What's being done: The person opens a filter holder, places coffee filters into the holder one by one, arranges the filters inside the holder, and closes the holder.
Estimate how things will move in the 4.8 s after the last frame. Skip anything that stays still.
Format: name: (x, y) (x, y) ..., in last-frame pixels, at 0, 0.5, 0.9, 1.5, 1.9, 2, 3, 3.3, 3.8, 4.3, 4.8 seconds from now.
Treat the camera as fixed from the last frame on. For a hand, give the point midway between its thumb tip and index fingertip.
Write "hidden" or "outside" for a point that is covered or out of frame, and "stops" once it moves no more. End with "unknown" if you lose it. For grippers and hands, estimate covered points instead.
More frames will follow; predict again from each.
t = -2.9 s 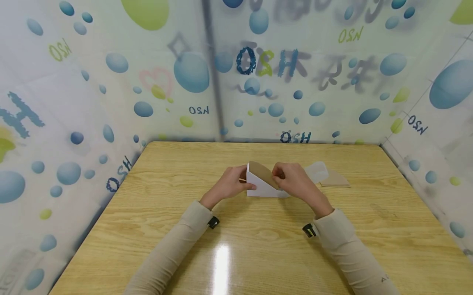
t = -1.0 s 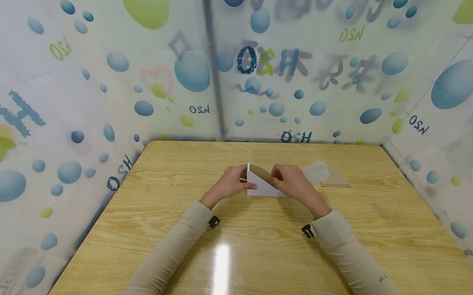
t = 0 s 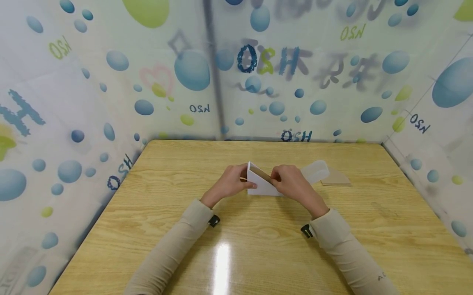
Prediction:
right hand: (266, 182) (267, 182) (266, 182) (267, 181) (267, 181) (267, 180) (270, 179) (271, 178) (276, 170) (289, 161) (299, 155)

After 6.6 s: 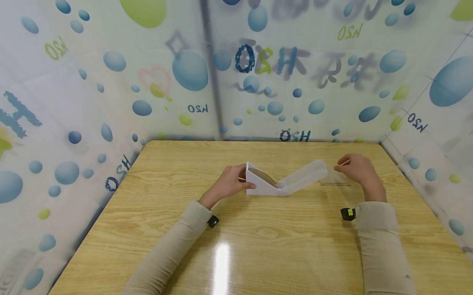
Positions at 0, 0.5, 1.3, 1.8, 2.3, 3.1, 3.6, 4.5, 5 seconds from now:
right hand: (333, 165) (336, 172) (335, 175) (335, 175) (336, 177) (335, 179) (337, 176) (341, 178) (343, 182)

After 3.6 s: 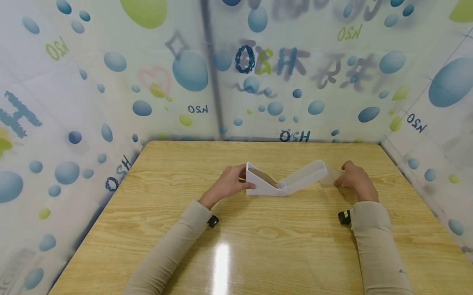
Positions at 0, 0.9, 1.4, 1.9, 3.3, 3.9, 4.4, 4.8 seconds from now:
brown paper coffee filter: (332, 177) (332, 179) (332, 178) (331, 175) (333, 165) (332, 158) (330, 153) (329, 148)
right hand: (337, 176) (340, 179) (343, 182) (340, 177) (343, 165) (342, 160) (341, 155) (340, 151)

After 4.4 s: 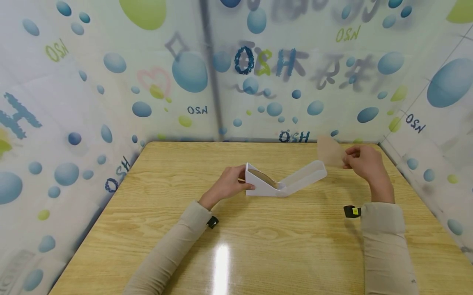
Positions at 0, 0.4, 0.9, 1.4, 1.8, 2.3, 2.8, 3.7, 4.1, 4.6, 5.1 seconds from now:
brown paper coffee filter: (330, 153) (328, 148) (327, 143) (321, 142) (316, 141) (313, 142) (310, 143) (308, 142) (303, 143) (295, 146) (288, 149)
right hand: (341, 156) (339, 151) (338, 147) (333, 146) (329, 145) (324, 146) (323, 147) (321, 148) (314, 149) (307, 151) (300, 154)

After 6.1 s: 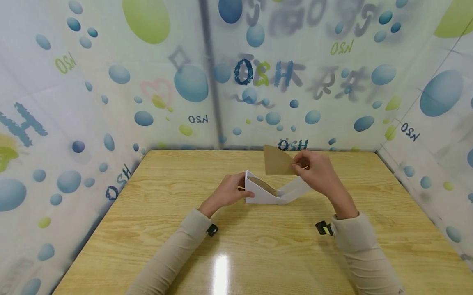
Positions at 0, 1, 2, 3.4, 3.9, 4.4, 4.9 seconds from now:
brown paper coffee filter: (276, 161) (266, 168) (261, 173) (259, 176) (260, 178) stops
right hand: (289, 166) (277, 172) (272, 177) (269, 179) (269, 181) (268, 182) (268, 184)

